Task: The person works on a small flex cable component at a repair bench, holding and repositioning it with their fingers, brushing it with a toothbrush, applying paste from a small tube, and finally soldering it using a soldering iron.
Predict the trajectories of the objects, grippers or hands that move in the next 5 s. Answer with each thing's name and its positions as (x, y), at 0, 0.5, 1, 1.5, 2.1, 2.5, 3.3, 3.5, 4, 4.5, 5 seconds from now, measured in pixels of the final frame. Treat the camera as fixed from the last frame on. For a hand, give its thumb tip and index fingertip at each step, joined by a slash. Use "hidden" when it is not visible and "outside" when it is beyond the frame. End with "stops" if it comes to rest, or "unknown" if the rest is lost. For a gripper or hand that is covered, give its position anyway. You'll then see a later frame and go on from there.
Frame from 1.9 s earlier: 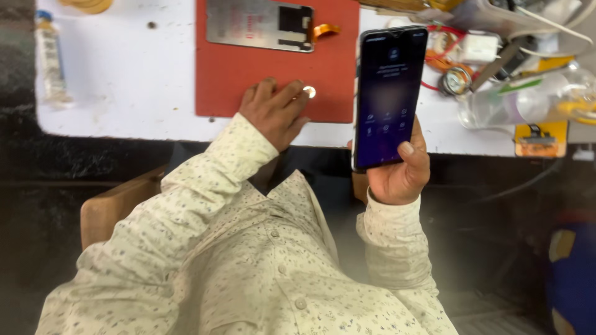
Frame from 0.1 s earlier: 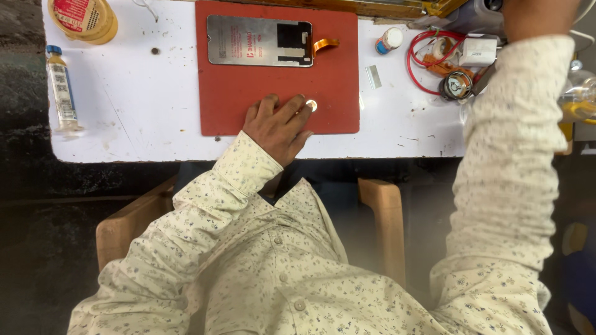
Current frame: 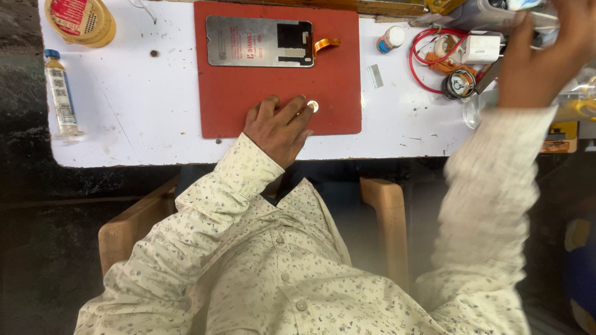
small metal razor blade: (375, 75) (375, 75) (375, 108) (371, 138) (365, 163) (340, 134) (294, 109) (290, 108) (280, 105) stops
round white sensor with orange flex cable: (312, 107) (312, 107) (312, 107) (312, 107) (312, 107) (312, 107) (276, 102) (272, 95) (263, 92) (262, 97) (263, 100)
left hand: (307, 134)/(310, 105) (292, 131)/(295, 102) (286, 141)/(291, 111) (276, 142)/(281, 120) unknown
right hand: (540, 0)/outside (359, 114)/(355, 94) (373, 127)/(370, 111) (350, 172)/(372, 148) (368, 165)/(372, 161) (335, 140)/(343, 127) (294, 108)/(294, 100) (290, 105)/(290, 97) (281, 101)/(280, 95) (281, 106)/(279, 100) (279, 106)/(278, 101)

